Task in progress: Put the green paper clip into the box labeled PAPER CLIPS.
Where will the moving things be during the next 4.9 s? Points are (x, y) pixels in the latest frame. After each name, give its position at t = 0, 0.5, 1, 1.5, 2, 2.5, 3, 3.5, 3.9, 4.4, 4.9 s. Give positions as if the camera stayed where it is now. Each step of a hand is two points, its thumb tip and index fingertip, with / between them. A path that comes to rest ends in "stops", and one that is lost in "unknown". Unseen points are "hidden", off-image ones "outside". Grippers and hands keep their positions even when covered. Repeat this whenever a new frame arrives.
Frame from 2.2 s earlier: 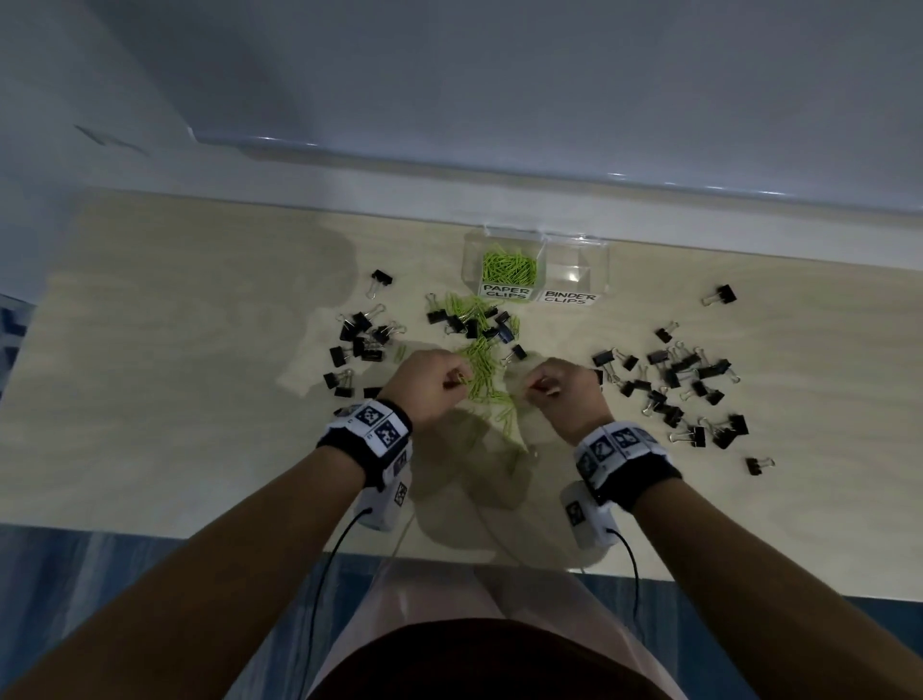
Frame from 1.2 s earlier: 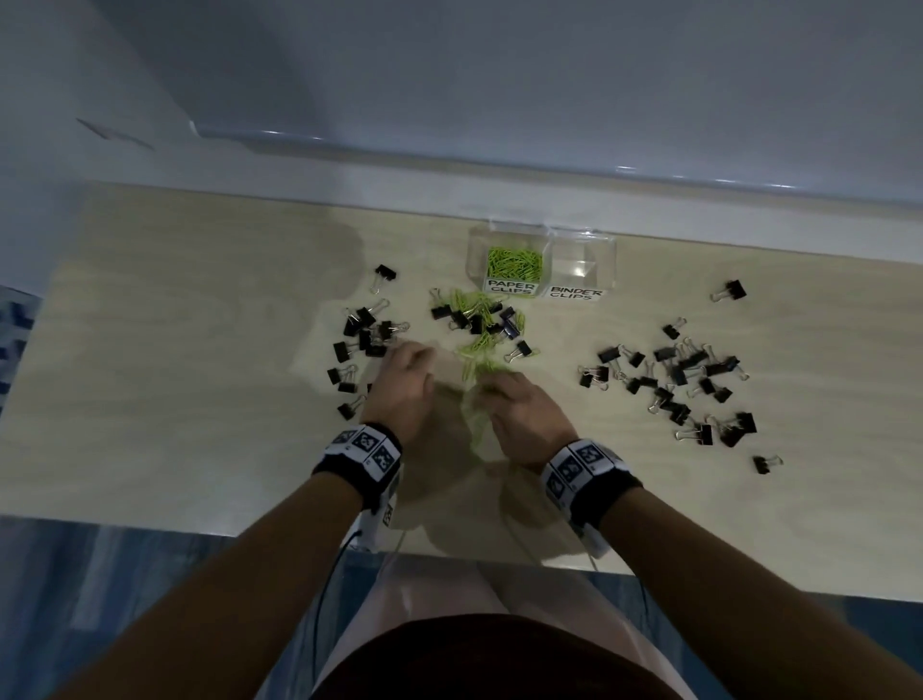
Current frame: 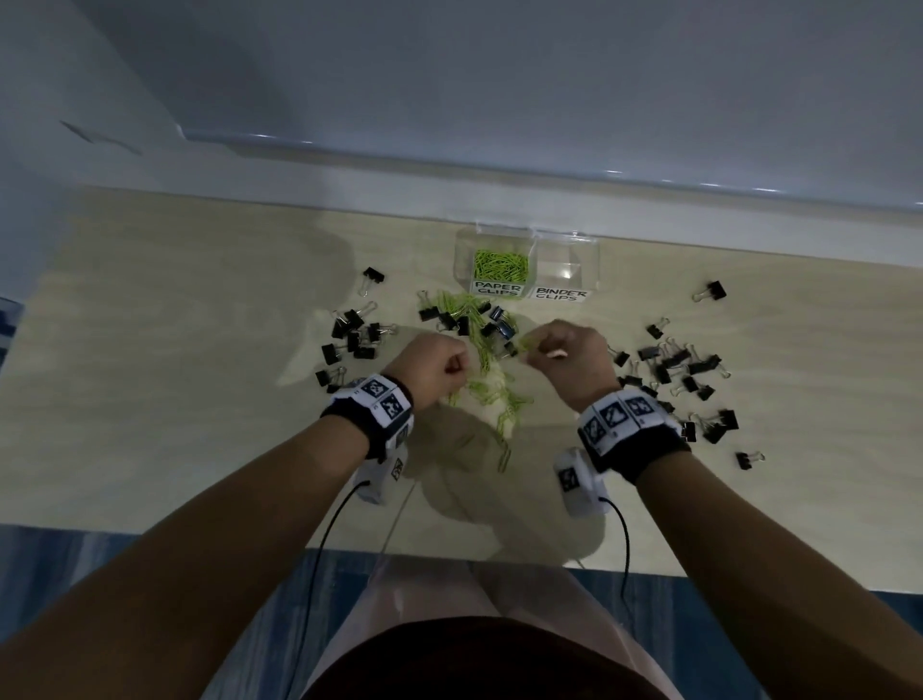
black binder clip: (428, 312) (428, 312) (428, 312) (428, 312) (428, 312) (428, 312) (425, 314) (396, 320) stops
small black binder clip: hidden hidden hidden hidden hidden (486, 326) (486, 326) (486, 326) (491, 326) (409, 292) (410, 301)
bunch of green paper clips: (528, 345) (524, 260) hidden hidden hidden hidden hidden hidden hidden hidden hidden
left hand: (466, 371)/(467, 372) (494, 233)/(492, 229) (449, 332)/(454, 314) (395, 354)/(400, 327) (467, 351)/(465, 327) (407, 327)/(398, 301) (425, 320)/(425, 315) (467, 326)/(476, 311) (489, 333)/(489, 317) (409, 297)/(405, 289) (459, 350)/(468, 318)
right hand: (524, 356)/(527, 349) (531, 268)/(525, 248) (498, 315)/(477, 311) (579, 346)/(574, 336) (529, 360)/(509, 342) (590, 344)/(592, 341) (522, 346)/(499, 334) (582, 353)/(593, 345) (505, 324)/(495, 314) (533, 331)/(531, 328) (518, 344)/(502, 313)

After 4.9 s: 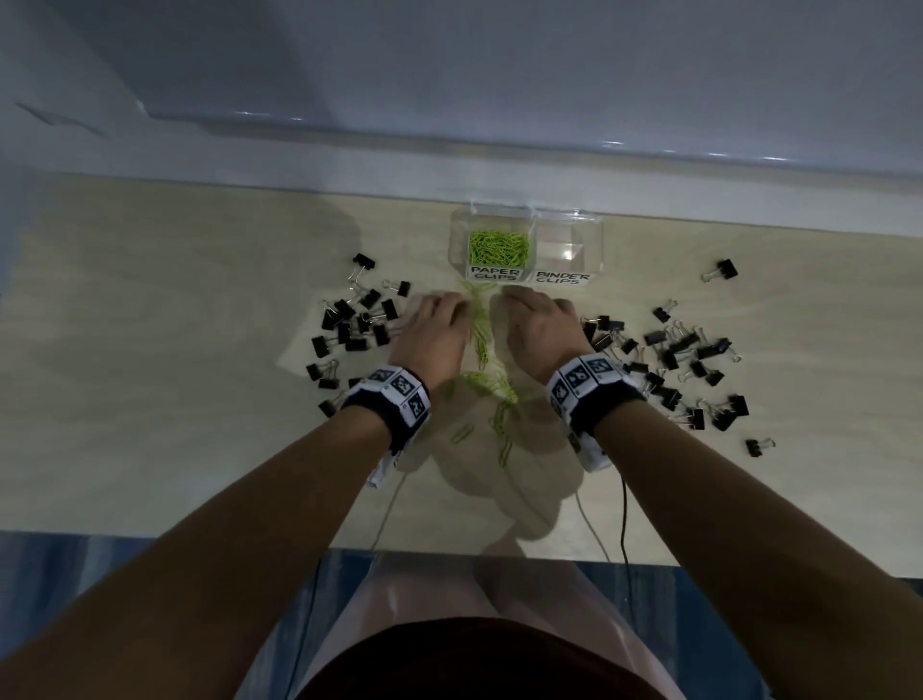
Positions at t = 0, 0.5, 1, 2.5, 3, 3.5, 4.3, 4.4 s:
left hand: (456, 339)/(465, 305) (454, 322)/(475, 287) (460, 417)/(443, 345) (492, 251)/(492, 232) (486, 414)/(481, 363) (470, 369)/(474, 364) (469, 398)/(460, 351) (476, 428)/(467, 373)
right hand: (518, 332)/(501, 299) (510, 342)/(481, 294) (521, 403)/(515, 343) (548, 266)/(525, 256) (515, 415)/(510, 368) (532, 355)/(527, 354) (514, 352)/(478, 314) (518, 377)/(484, 330)

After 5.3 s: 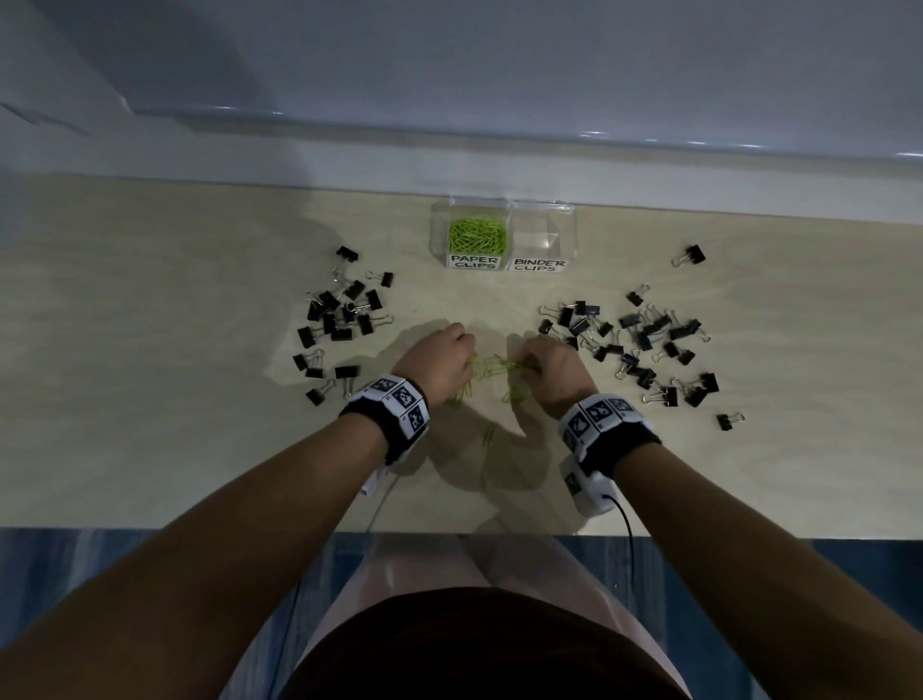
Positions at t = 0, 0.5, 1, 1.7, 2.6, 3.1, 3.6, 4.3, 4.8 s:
bunch of green paper clips: (511, 367) (496, 226) hidden hidden hidden hidden hidden hidden hidden
bunch of green paper clips: hidden hidden hidden (508, 381) (500, 339) (496, 228) hidden hidden hidden
left hand: (470, 359)/(463, 357) (471, 234)/(469, 234) (460, 353)/(455, 326) (476, 396)/(467, 367) (460, 366)/(461, 353) (460, 251)/(464, 243) (469, 344)/(496, 331) (449, 407)/(448, 385) (430, 401)/(437, 386)
right hand: (526, 370)/(517, 370) (502, 227)/(497, 221) (512, 359)/(489, 329) (507, 401)/(499, 369) (506, 340)/(506, 339) (513, 233)/(496, 231) (514, 388)/(495, 357) (477, 397)/(479, 367) (504, 386)/(499, 364)

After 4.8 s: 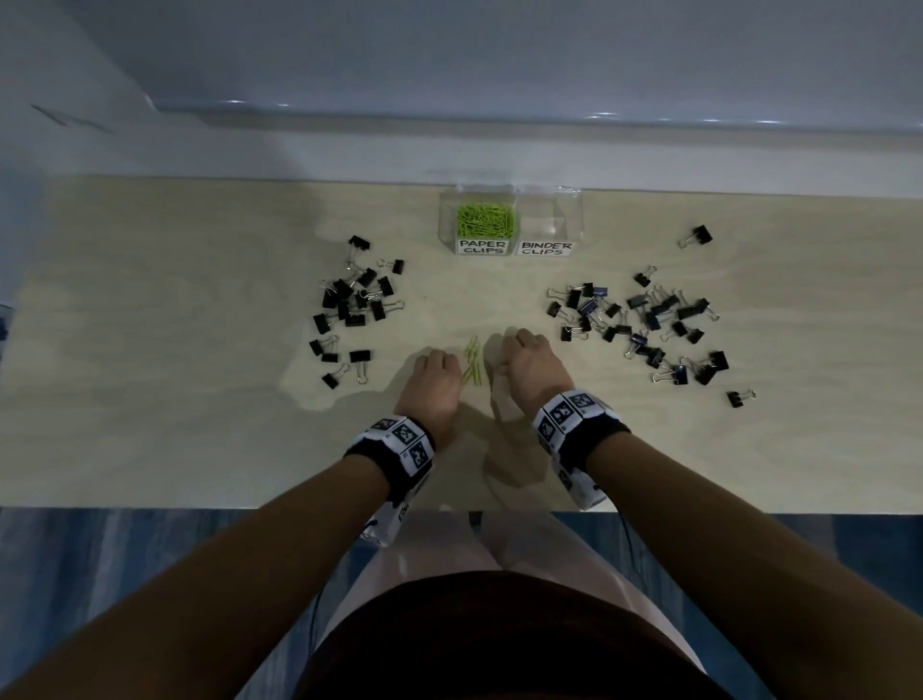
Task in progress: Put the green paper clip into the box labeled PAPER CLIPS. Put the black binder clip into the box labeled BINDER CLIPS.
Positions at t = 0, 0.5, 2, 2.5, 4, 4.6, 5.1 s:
black binder clip: (701, 235) (701, 235) (701, 235) (701, 235) hidden (688, 260) (646, 296)
left hand: (443, 384)/(449, 370) (466, 266)/(477, 269) (472, 340)/(464, 340) (474, 345)/(470, 352) (505, 194)/(504, 201) (581, 302)/(586, 287) (590, 313)/(585, 305)
right hand: (514, 368)/(509, 347) (522, 259)/(519, 259) (494, 390)/(479, 378) (522, 383)/(528, 371) (683, 235)/(661, 219) (679, 266)/(679, 250) (638, 296)/(643, 296)

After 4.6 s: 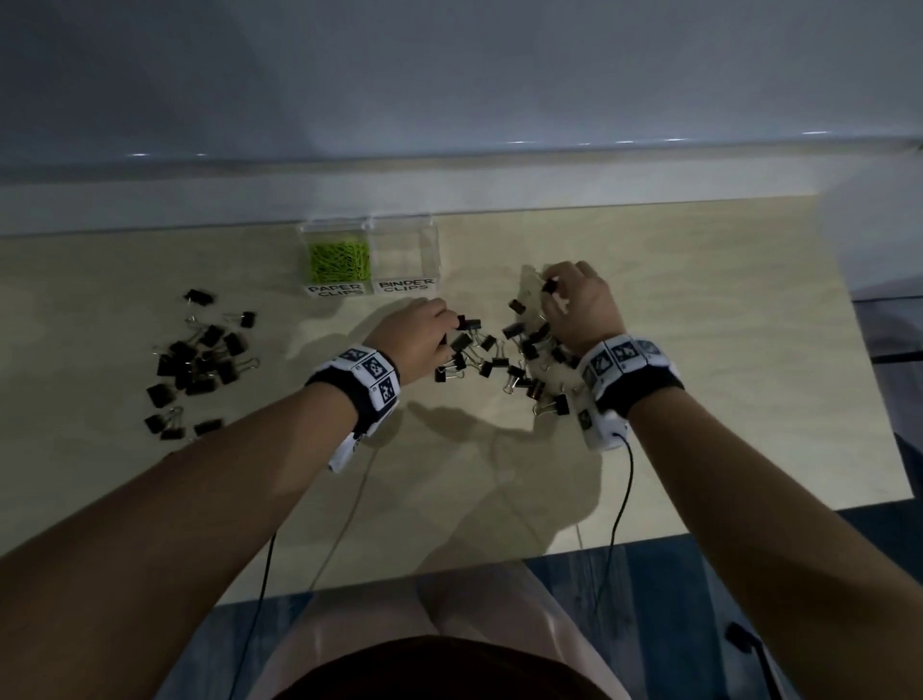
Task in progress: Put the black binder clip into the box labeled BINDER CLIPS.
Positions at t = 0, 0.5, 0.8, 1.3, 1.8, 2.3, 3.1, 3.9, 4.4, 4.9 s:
black binder clip: (551, 287) (514, 328) (515, 321) (501, 325) hidden hidden hidden hidden hidden hidden
left hand: (448, 340)/(455, 322) (460, 351)/(458, 340) (449, 354)/(453, 335) (433, 301)/(425, 295) (381, 273)/(384, 267) (531, 354)/(539, 338) (536, 402)/(539, 376) (405, 271)/(399, 248) (413, 290)/(424, 264) (523, 392)/(523, 374)
right hand: (546, 292)/(546, 274) (509, 327)/(517, 325) (508, 321)/(514, 313) (495, 331)/(501, 327) (453, 271)/(449, 258) (558, 339)/(554, 336) (594, 410)/(589, 387) (470, 316)/(484, 299) (537, 279)/(518, 260) (572, 369)/(569, 362)

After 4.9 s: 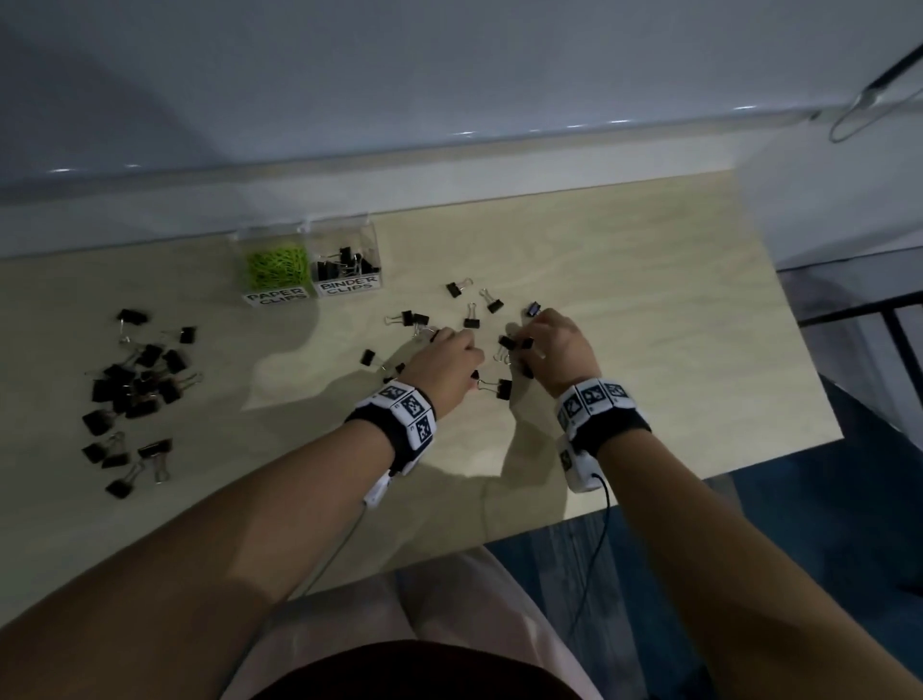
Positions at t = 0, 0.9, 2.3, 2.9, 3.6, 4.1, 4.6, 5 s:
black binder clip: (454, 289) (454, 289) (454, 289) (454, 289) (454, 289) (453, 289) (389, 268) (330, 248)
left hand: (476, 378)/(475, 361) (345, 249)/(349, 242) (403, 392)/(401, 373) (363, 367)/(367, 352) (429, 316)/(437, 293) (449, 284)/(460, 270) (432, 310)/(439, 307) (339, 252)/(338, 234)
right hand: (522, 351)/(519, 345) (449, 303)/(447, 293) (436, 331)/(414, 321) (410, 309)/(405, 297) (537, 319)/(527, 314) (489, 306)/(489, 306) (490, 338)/(489, 337) (377, 263)/(376, 255)

